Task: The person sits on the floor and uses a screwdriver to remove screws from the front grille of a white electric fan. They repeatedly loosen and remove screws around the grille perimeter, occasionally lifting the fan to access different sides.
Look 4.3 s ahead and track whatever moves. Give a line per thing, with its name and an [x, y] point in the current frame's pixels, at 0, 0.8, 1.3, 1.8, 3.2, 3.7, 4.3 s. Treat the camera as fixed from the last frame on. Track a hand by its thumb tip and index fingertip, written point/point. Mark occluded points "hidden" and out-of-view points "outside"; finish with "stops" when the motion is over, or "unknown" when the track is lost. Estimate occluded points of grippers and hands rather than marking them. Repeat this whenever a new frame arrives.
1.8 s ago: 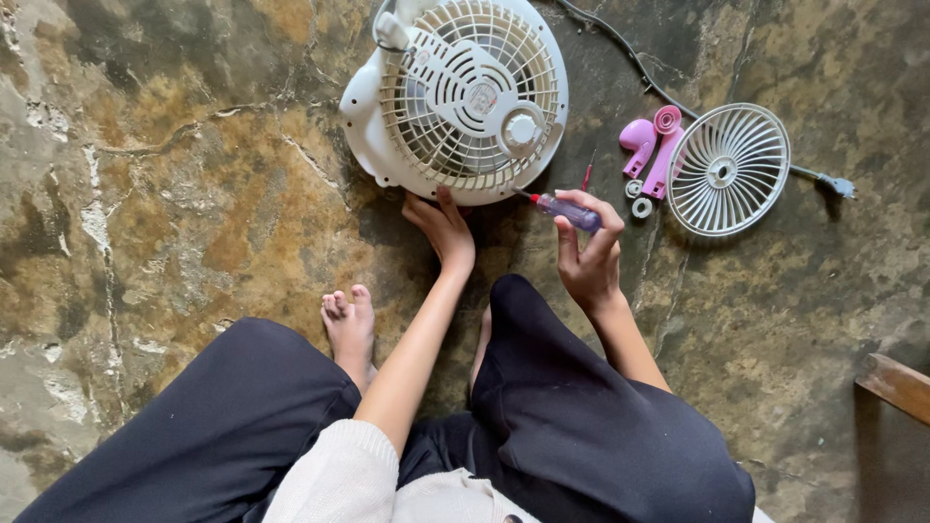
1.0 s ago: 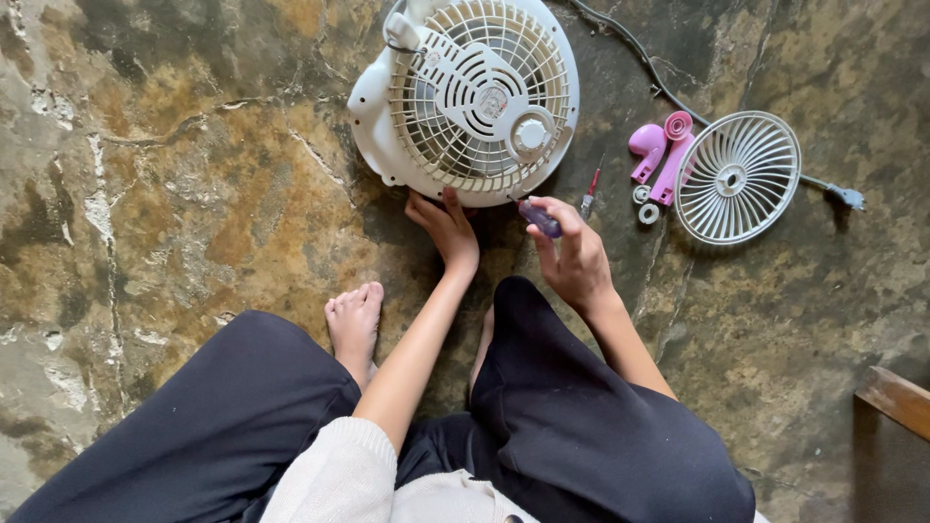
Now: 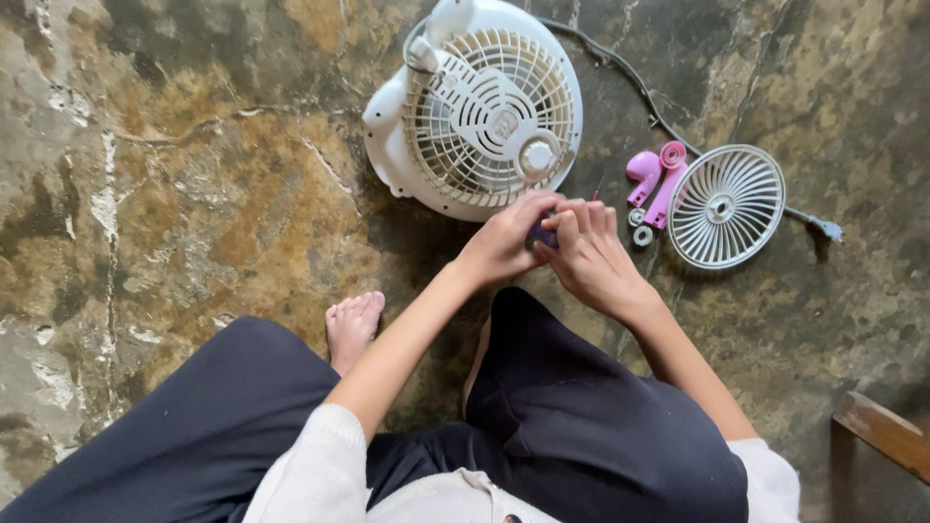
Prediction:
purple-handled screwdriver: [541, 232] [533, 226] [528, 224] [541, 218] [523, 215] [519, 215] [534, 219]
left hand: [551, 252]/[559, 200] [554, 218]/[534, 222] [543, 236]/[540, 227] [545, 210]/[534, 219] [534, 235]/[536, 227] [524, 221]/[542, 197] [523, 236]/[536, 220]
right hand: [542, 247]/[554, 223] [527, 242]/[535, 227] [536, 246]/[518, 236] [540, 214]/[546, 214] [513, 223]/[514, 216] [511, 235]/[513, 225] [544, 212]/[537, 223]

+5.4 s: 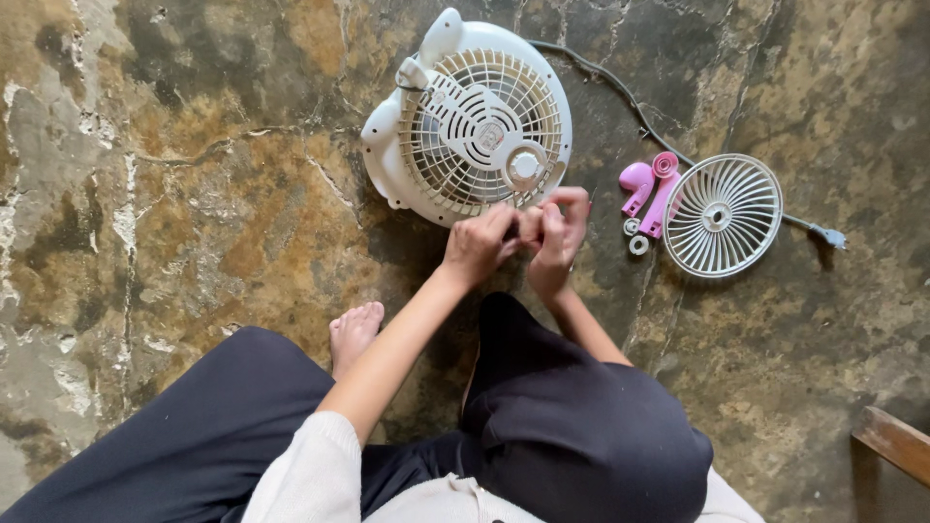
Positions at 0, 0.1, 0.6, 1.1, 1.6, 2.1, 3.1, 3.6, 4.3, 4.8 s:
purple-handled screwdriver: [516, 230] [520, 229] [514, 230] [506, 227] [516, 230] [509, 234] [513, 234] [508, 229] [505, 225] [497, 234]
left hand: [524, 237]/[514, 217] [519, 247]/[525, 211] [517, 235]/[510, 221] [504, 249]/[508, 224] [514, 228]/[505, 220] [514, 247]/[506, 218] [513, 245]/[530, 216] [505, 236]/[497, 218] [507, 233]/[499, 218] [503, 242]/[501, 224]
right hand: [542, 208]/[541, 207] [534, 205]/[528, 211] [522, 216]/[523, 211] [501, 220]/[503, 215] [508, 239]/[538, 233] [505, 250]/[527, 242] [526, 254]/[521, 238] [500, 233]/[526, 214] [503, 230]/[530, 229] [511, 246]/[491, 225]

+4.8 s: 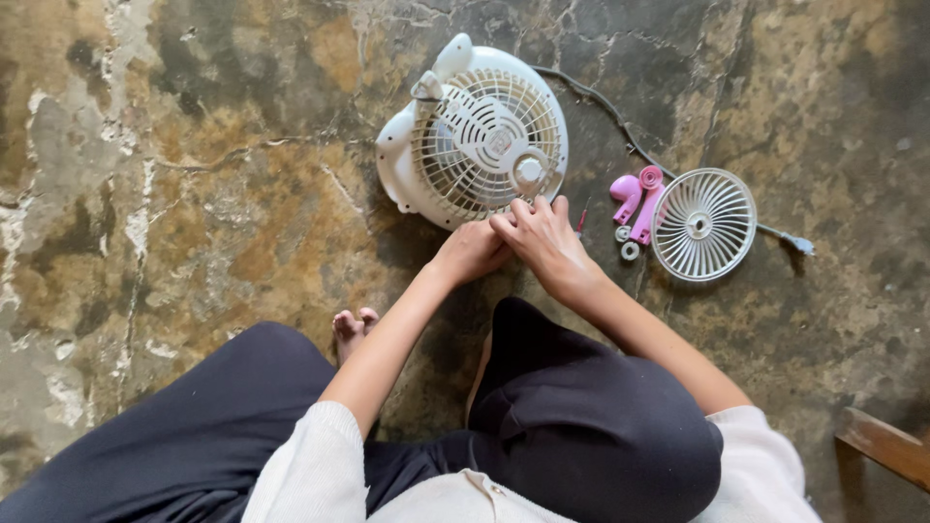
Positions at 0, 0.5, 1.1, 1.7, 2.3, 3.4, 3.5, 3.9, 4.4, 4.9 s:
left hand: [515, 241]/[513, 224] [521, 231]/[509, 209] [517, 236]/[509, 227] [508, 238]/[512, 219] [528, 240]/[528, 219] [524, 233]/[516, 217] [523, 235]/[515, 213] [522, 244]/[524, 227] [526, 257]/[532, 213] [523, 235]/[518, 217]
right hand: [525, 241]/[506, 221] [529, 235]/[529, 221] [514, 227]/[519, 198] [517, 241]/[487, 218] [536, 244]/[519, 221] [526, 229]/[548, 221] [520, 231]/[534, 220] [542, 236]/[520, 226] [532, 238]/[529, 214] [515, 232]/[538, 217]

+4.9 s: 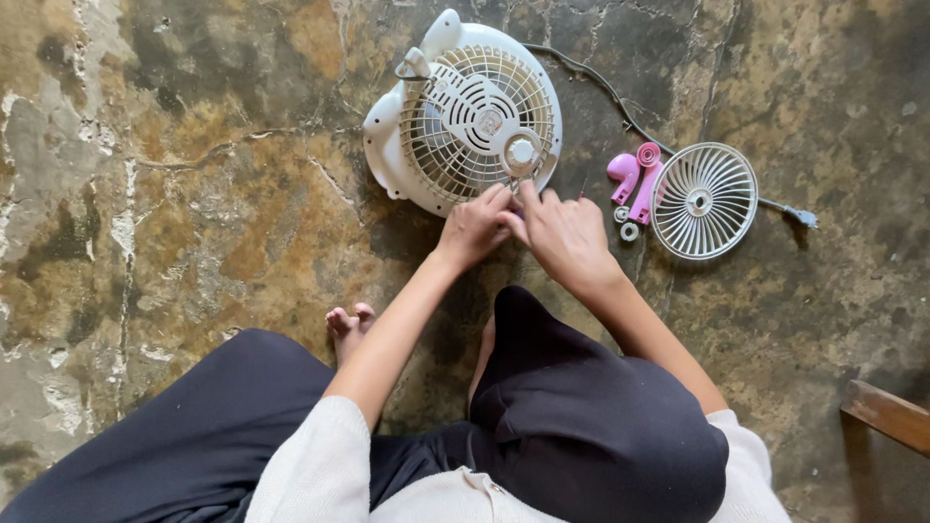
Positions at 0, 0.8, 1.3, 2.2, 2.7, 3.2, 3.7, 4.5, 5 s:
white electric fan: [468, 119] [468, 119] [468, 119] [468, 119] [468, 119] [468, 119] [460, 119] [466, 116] [569, 96]
purple-handled screwdriver: [514, 212] [508, 212] [507, 221] [502, 222] [505, 224] [524, 214] [589, 214] [531, 238] hidden
left hand: [515, 224]/[509, 206] [512, 223]/[501, 205] [506, 241]/[511, 230] [500, 215]/[495, 200] [510, 231]/[495, 203] [505, 253]/[483, 191] [363, 158]/[353, 169] [398, 146]/[375, 155] [525, 172]/[467, 140]
right hand: [506, 224]/[529, 207] [513, 220]/[532, 206] [522, 240]/[498, 222] [499, 241]/[522, 218] [517, 241]/[524, 217] [532, 238]/[524, 215] [602, 247]/[611, 242] [531, 260]/[542, 242] [528, 183]/[508, 171]

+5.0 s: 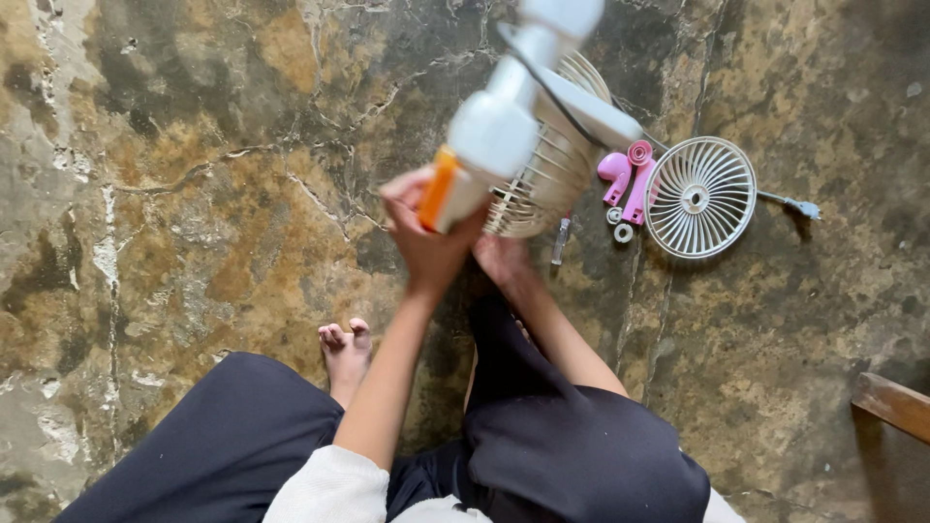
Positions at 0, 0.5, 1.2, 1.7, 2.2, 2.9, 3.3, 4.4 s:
white electric fan: [530, 123] [564, 137] [562, 127] [435, 110] [450, 128] [448, 134] [450, 134] [458, 128]
small round white fan grille: [700, 198] [700, 198] [700, 198] [700, 198] [700, 198] [700, 198] [693, 205] [654, 281]
grey power cord with plug: [639, 131] [639, 131] [639, 131] [639, 131] [639, 131] [639, 131] [639, 131] [441, 2]
left hand: [493, 199]/[430, 168] [548, 229]/[503, 198] [527, 204]/[479, 162] [372, 159]/[346, 142] [377, 190]/[380, 183] [373, 197]/[384, 186] [373, 196]/[387, 185] [385, 196]/[388, 195]
right hand: [506, 197]/[485, 184] [553, 221]/[518, 189] [514, 208]/[500, 199] [630, 153]/[622, 141] [649, 134]/[636, 129] [667, 110]/[657, 99] [724, 162]/[730, 160] outside

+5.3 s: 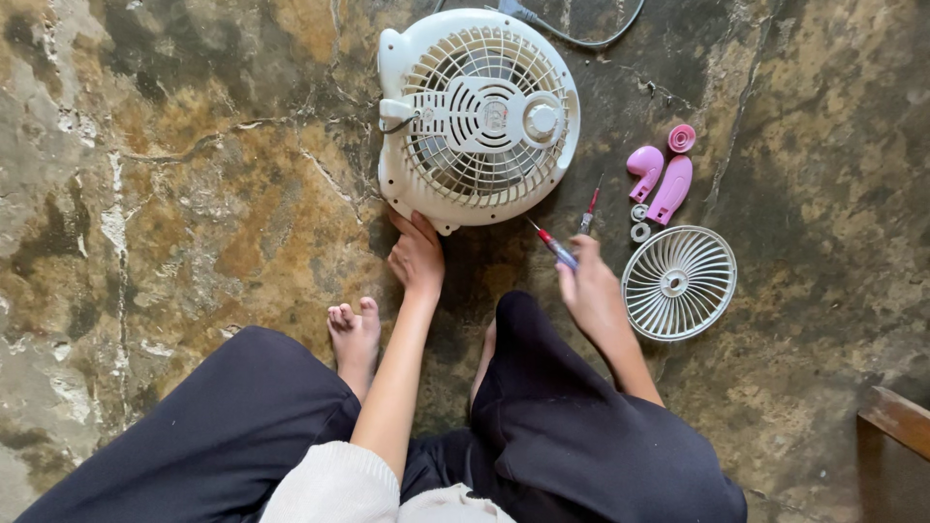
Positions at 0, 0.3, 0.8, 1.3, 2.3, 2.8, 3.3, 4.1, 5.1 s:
purple-handled screwdriver: [554, 245] [564, 253] [543, 238] [531, 230] [521, 229] [522, 229] [510, 231] stops
left hand: [415, 213]/[384, 203] [424, 218]/[386, 208] [433, 221]/[467, 214] [452, 224]/[475, 212] [454, 226]/[475, 212] [530, 247]/[528, 209] [517, 238]/[515, 216] [519, 232]/[521, 210] [524, 223]/[509, 208]
right hand: [560, 264]/[569, 245] [568, 264]/[581, 248] [546, 255]/[555, 240] [531, 244]/[543, 230] [521, 247]/[533, 231] [532, 243]/[531, 216] [513, 240]/[539, 222] [524, 251]/[526, 229] [516, 230]/[543, 210]

